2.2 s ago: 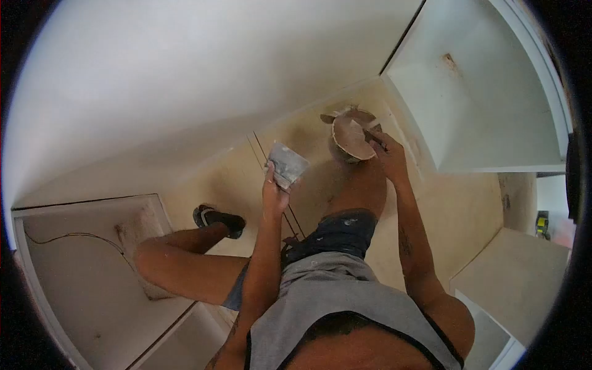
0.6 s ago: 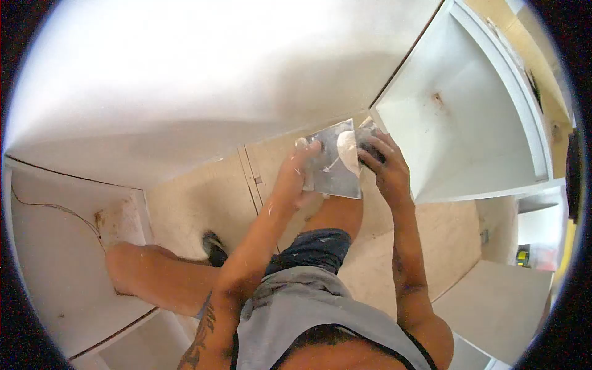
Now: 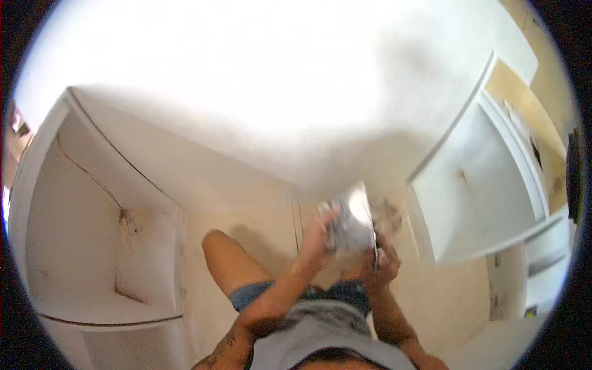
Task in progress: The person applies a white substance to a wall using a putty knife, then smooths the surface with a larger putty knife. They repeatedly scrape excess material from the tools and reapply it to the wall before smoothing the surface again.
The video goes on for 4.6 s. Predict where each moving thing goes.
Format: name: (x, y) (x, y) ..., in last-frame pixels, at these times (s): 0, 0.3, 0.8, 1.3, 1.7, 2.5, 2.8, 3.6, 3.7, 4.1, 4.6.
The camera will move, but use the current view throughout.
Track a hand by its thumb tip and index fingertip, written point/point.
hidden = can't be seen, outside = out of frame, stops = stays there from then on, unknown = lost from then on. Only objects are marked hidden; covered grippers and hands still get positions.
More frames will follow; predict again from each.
smaller steel putty blade: (349, 219) (341, 211) (305, 185) (272, 164) (271, 189) (257, 207) (271, 208) hidden hidden hidden (226, 125)
larger dark steel putty blade: (376, 248) (374, 208) (364, 207) (308, 176) (314, 167) outside outside outside outside outside (244, 130)
left hand: (333, 206)/(343, 210) (327, 198)/(339, 201) (283, 191)/(295, 197) (271, 169)/(282, 152) (261, 196)/(282, 190) (256, 214)/(260, 201) (264, 216)/(264, 205) (266, 190)/(271, 181) (261, 191)/(265, 182) (249, 205)/(252, 196) (202, 127)/(226, 118)
right hand: (370, 243)/(376, 229) (375, 225)/(378, 230) (381, 208)/(380, 203) (320, 168)/(312, 161) (327, 164)/(317, 156) outside outside outside outside outside (252, 153)/(211, 96)

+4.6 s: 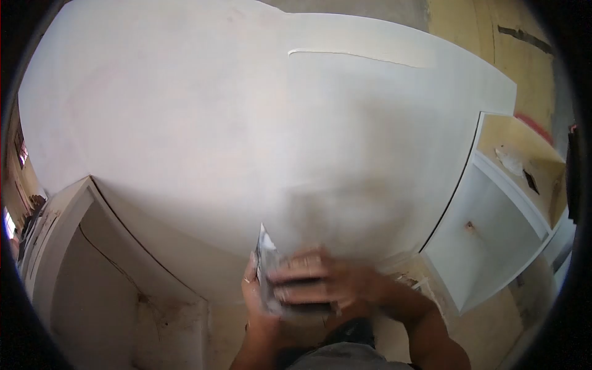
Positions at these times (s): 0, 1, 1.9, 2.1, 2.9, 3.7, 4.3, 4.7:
smaller steel putty blade: (266, 264) (343, 255) (306, 268) (300, 276) (295, 288) (292, 285) (281, 254) (293, 227)
larger dark steel putty blade: (301, 296) (455, 108) (296, 35) (247, 62) (445, 71) (242, 86) (313, 280) (362, 219)
left hand: (246, 266)/(265, 257) (336, 268)/(351, 255) (305, 278)/(308, 260) (300, 284)/(301, 267) (291, 301)/(288, 286) (285, 297)/(284, 288) (262, 246)/(277, 241) (283, 247)/(280, 224)
right hand: (304, 303)/(278, 282) (453, 114)/(449, 108) (305, 52)/(313, 42) (259, 75)/(268, 63) (444, 84)/(443, 84) (254, 106)/(261, 90) (301, 287)/(293, 268) (363, 227)/(361, 216)

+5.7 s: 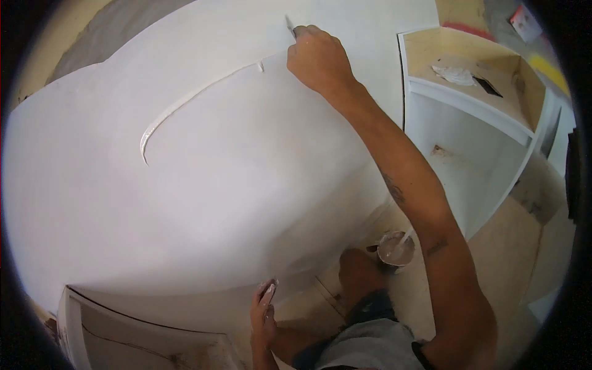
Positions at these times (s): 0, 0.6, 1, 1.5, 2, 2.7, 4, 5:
smaller steel putty blade: (269, 292) (265, 292) (267, 297) (275, 310) (278, 297) (287, 289) (253, 307) (279, 285)
larger dark steel putty blade: (293, 31) (228, 49) (127, 151) (139, 209) (327, 30) (336, 37) (143, 226) (189, 140)
left hand: (272, 305)/(275, 286) (270, 304)/(268, 285) (271, 312)/(267, 290) (278, 321)/(267, 306) (283, 305)/(276, 288) (287, 297)/(282, 282) (249, 315)/(250, 307) (268, 292)/(272, 283)
right hand: (307, 43)/(308, 41) (236, 68)/(240, 58) (147, 166)/(148, 152) (157, 212)/(153, 199) (334, 33)/(338, 41) (337, 49)/(340, 50) (162, 227)/(153, 211) (202, 153)/(203, 135)

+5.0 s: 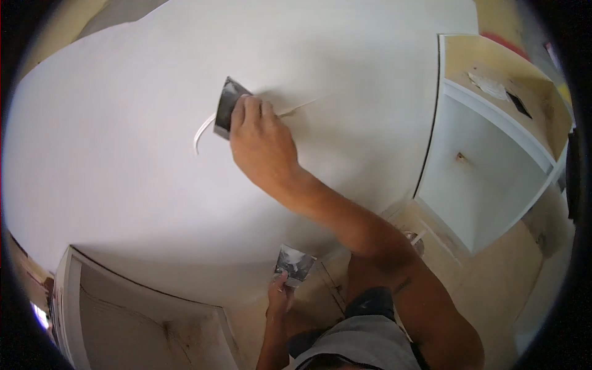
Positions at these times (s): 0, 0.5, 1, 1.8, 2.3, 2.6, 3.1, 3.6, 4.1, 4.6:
smaller steel putty blade: (294, 266) (281, 277) (264, 270) (325, 256) (304, 267) (302, 270) (282, 283) (280, 301) (302, 284) (283, 294)
larger dark steel putty blade: (234, 109) (204, 179) (299, 290) (377, 180) (366, 76) (392, 74) (204, 166) (207, 195) (397, 79) (218, 158)
left hand: (283, 272)/(288, 263) (269, 281)/(277, 272) (254, 271)/(262, 262) (305, 273)/(331, 255) (303, 279)/(313, 264) (301, 285)/(309, 266) (283, 292)/(285, 275) (282, 309)/(284, 293) (299, 294)/(300, 278) (282, 301)/(283, 285)
right hand: (246, 124)/(250, 105) (223, 182)/(215, 161) (291, 295)/(266, 282) (382, 194)/(380, 178) (375, 90)/(376, 79) (394, 85)/(393, 74) (221, 176)/(213, 149) (234, 204)/(225, 178) (395, 89)/(397, 85) (230, 173)/(226, 150)

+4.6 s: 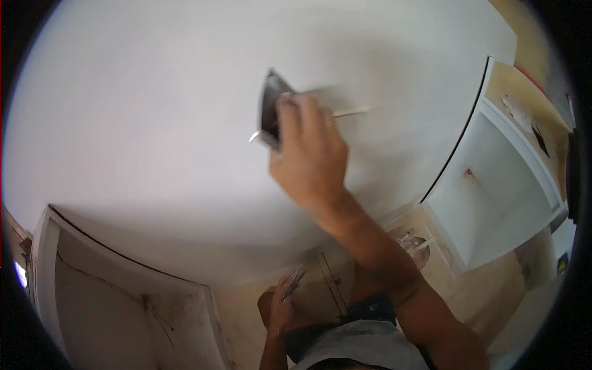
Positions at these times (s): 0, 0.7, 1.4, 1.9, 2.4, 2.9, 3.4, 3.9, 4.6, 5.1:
smaller steel putty blade: (293, 285) (272, 281) (320, 257) (354, 265) (305, 289) (292, 296) (280, 300) (302, 288) (278, 289) (253, 296)
larger dark steel putty blade: (277, 110) (218, 223) (364, 233) (449, 142) (406, 97) (195, 179) (252, 203) (452, 113) (239, 180) (208, 224)
left hand: (291, 293)/(294, 275) (249, 284)/(260, 271) (318, 268)/(315, 249) (345, 284)/(366, 269) (306, 298)/(316, 284) (289, 307)/(298, 289) (281, 315)/(272, 296) (297, 306)/(287, 287) (276, 302)/(269, 288) (240, 302)/(245, 290)
right hand: (287, 132)/(291, 102) (233, 235)/(222, 219) (364, 254)/(371, 234) (447, 150)/(443, 143) (400, 115)/(409, 97) (215, 187)/(213, 158) (279, 212)/(267, 189) (451, 122)/(452, 117) (245, 194)/(249, 171) (216, 232)/(211, 216)

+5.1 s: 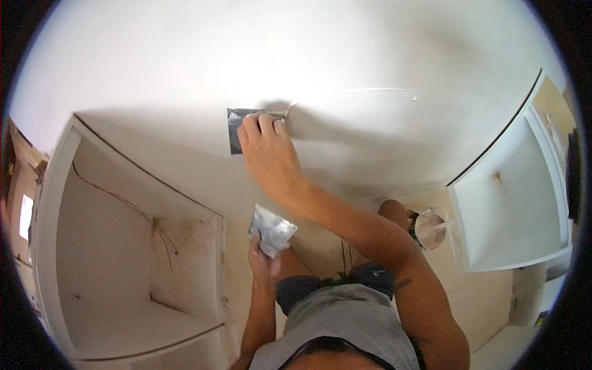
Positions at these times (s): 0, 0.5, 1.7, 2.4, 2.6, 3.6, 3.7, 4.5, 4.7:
smaller steel putty blade: (272, 229) (327, 212) (331, 228) (297, 242) (303, 247) (352, 229) (358, 225) (314, 236) (295, 235)
larger dark steel putty blade: (250, 131) (345, 195) (446, 98) (268, 127) (273, 144) (475, 120) (490, 120) (329, 118) (301, 116)
left hand: (257, 233)/(265, 222) (302, 202)/(314, 192) (329, 236)/(342, 226) (293, 248)/(305, 237) (300, 253)/(312, 239) (349, 240)/(359, 224) (353, 237)/(363, 223) (316, 243)/(323, 229) (294, 241)/(296, 229)
right hand: (256, 142)/(255, 123) (344, 205)/(340, 183) (438, 108)/(450, 93) (274, 138)/(275, 113) (283, 160)/(281, 136) (470, 125)/(477, 115) (483, 127)/(488, 119) (333, 133)/(344, 106) (302, 130)/(309, 106)

